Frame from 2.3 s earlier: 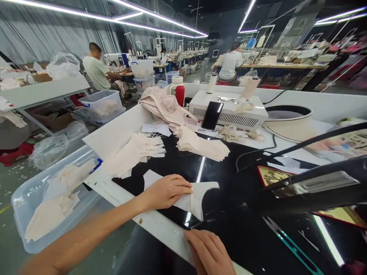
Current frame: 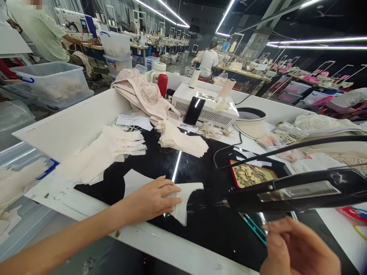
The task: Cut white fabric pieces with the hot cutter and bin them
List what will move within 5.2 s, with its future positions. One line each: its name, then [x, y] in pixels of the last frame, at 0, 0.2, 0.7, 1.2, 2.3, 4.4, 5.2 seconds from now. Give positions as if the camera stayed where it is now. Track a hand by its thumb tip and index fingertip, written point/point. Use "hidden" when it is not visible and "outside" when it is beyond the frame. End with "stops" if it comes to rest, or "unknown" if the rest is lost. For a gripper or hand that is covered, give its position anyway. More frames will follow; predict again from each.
white fabric piece: [165, 192] [163, 190] [163, 192] [162, 191] [159, 189] stops
black hot cutter: [298, 193] [309, 199] [323, 211] hidden hidden hidden hidden
left hand: [174, 209]/[181, 202] [181, 220]/[183, 218] [181, 216]/[180, 224] [186, 218]/[186, 223] [184, 208]/[185, 210] [182, 219]/[183, 220] [182, 219]/[184, 220]

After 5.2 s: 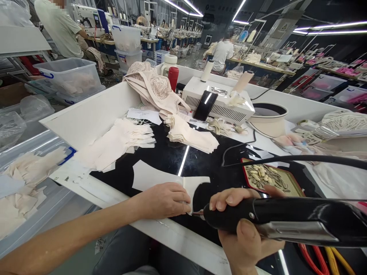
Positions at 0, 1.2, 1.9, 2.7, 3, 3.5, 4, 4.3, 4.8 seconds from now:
white fabric piece: [166, 180] [162, 185] [159, 186] [156, 184] [157, 184] stops
black hot cutter: [290, 219] [312, 198] [288, 184] [293, 184] [290, 184] [290, 183] [288, 183] [288, 183] [299, 185]
left hand: [188, 211]/[191, 212] [186, 215]/[190, 217] [201, 196]/[204, 199] [191, 191]/[200, 195] [197, 193]/[200, 198] [201, 199]/[205, 199] stops
right hand: [242, 214]/[269, 188] [263, 185]/[298, 174] [244, 181]/[268, 174] [249, 180]/[265, 176] [250, 179]/[263, 178] [245, 178]/[278, 170] [246, 177]/[267, 177] [246, 178]/[265, 177] [249, 177]/[284, 171]

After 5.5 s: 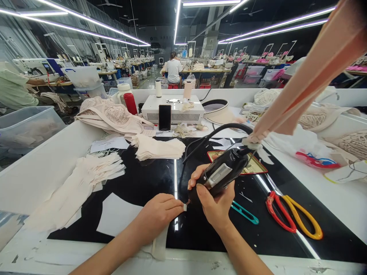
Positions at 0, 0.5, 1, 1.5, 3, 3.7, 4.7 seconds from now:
black hot cutter: [221, 172] [223, 177] [222, 182] [228, 186] [216, 180] [221, 181] [220, 189]
left hand: [180, 210]/[185, 210] [179, 211]/[184, 211] [175, 212]/[179, 211] [176, 214]/[180, 218] [171, 221]/[179, 222] stops
right hand: [193, 180]/[211, 166] [195, 184]/[208, 174] [195, 189]/[211, 169] [199, 194]/[218, 168] [192, 187]/[207, 163] [197, 186]/[214, 163] [195, 195]/[210, 170]

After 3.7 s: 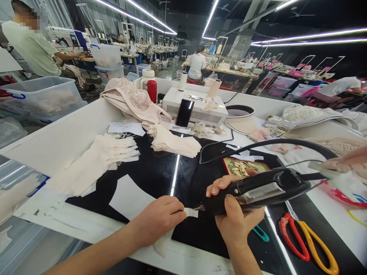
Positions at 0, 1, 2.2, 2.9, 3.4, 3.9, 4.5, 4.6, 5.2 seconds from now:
black hot cutter: [256, 192] [256, 199] [268, 204] [275, 219] [275, 225] [261, 204] [244, 193] [238, 191] [249, 207]
left hand: [179, 214]/[186, 218] [181, 215]/[186, 217] [163, 217]/[178, 218] [165, 217]/[178, 217] [179, 228]/[183, 218] [187, 249]/[185, 221] [185, 249]/[185, 223] [184, 250]/[185, 224] [177, 248]/[179, 223]
right hand: [226, 190]/[249, 170] [223, 199]/[244, 177] [229, 201]/[254, 180] [227, 210]/[255, 191] [225, 216]/[255, 194] [222, 204]/[247, 180] [210, 193]/[231, 173] [206, 191]/[227, 172] [206, 204]/[231, 182]

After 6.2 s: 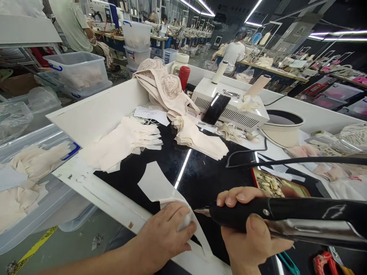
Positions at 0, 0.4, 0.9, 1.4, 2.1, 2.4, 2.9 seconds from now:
white fabric piece: [169, 195] [168, 194] [181, 205] [178, 206] [176, 205] [175, 202] [175, 201]
black hot cutter: [295, 219] [300, 228] [339, 216] outside [363, 264] outside [364, 267]
left hand: [187, 247]/[194, 224] [188, 242]/[195, 223] [166, 210]/[183, 210] [169, 217]/[176, 216] [206, 233]/[211, 233] [198, 225]/[205, 224] [198, 225]/[203, 221]
right hand: [250, 206]/[282, 189] [252, 213]/[291, 195] [271, 200]/[311, 183] [316, 260]/[349, 231] [288, 241]/[328, 219] [291, 242]/[331, 219] [291, 246]/[323, 219]

